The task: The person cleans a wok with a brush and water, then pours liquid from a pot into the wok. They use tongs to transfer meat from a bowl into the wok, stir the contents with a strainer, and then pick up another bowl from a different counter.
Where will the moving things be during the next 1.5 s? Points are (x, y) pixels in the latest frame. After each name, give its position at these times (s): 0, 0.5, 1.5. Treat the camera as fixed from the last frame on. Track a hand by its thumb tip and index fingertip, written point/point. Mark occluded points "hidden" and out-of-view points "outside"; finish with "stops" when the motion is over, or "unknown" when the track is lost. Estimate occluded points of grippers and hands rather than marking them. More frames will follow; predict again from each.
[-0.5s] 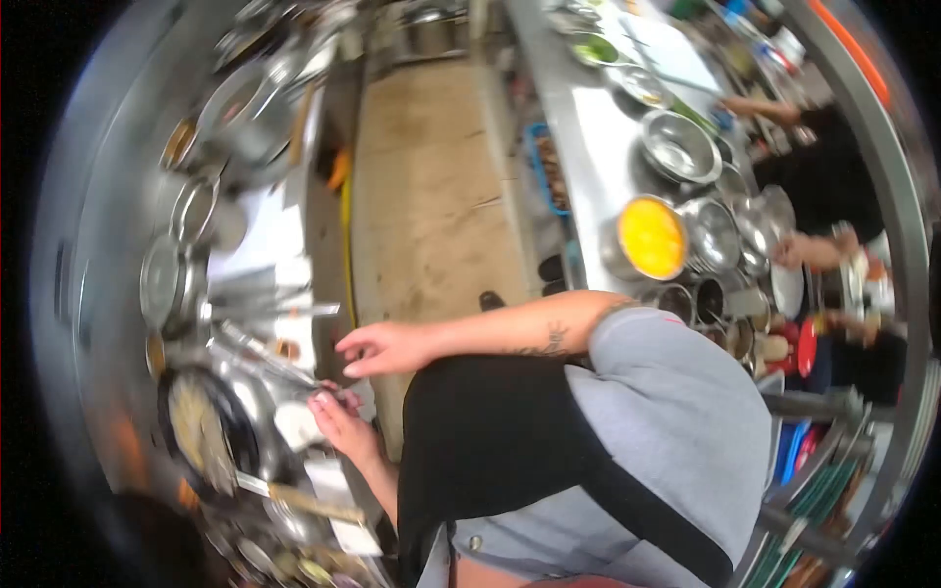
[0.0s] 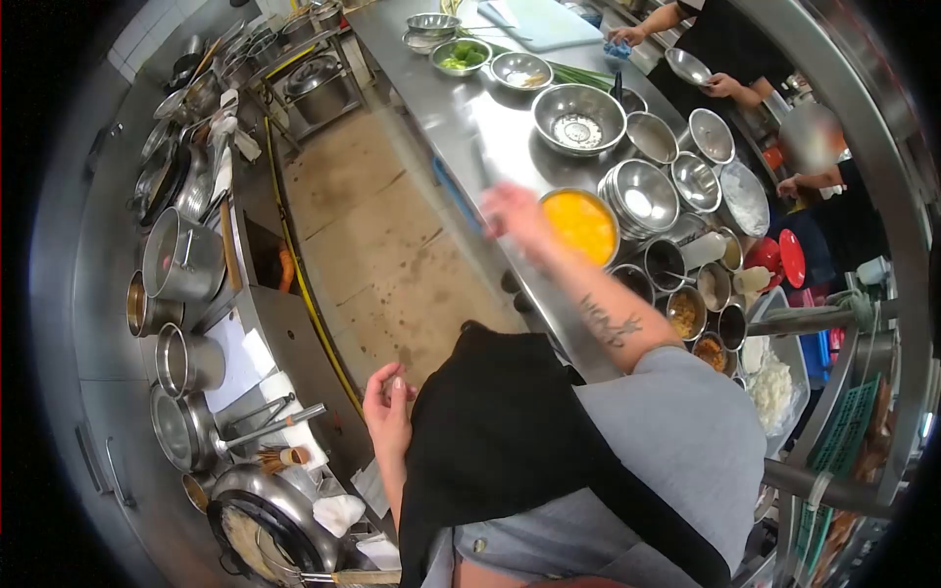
metal tongs: (484, 159) (630, 92) (402, 83)
left hand: (397, 379)/(395, 365) (384, 389)/(382, 379) (360, 274)/(358, 269)
right hand: (486, 197)/(484, 199) (636, 116)/(641, 124) (433, 61)/(445, 68)

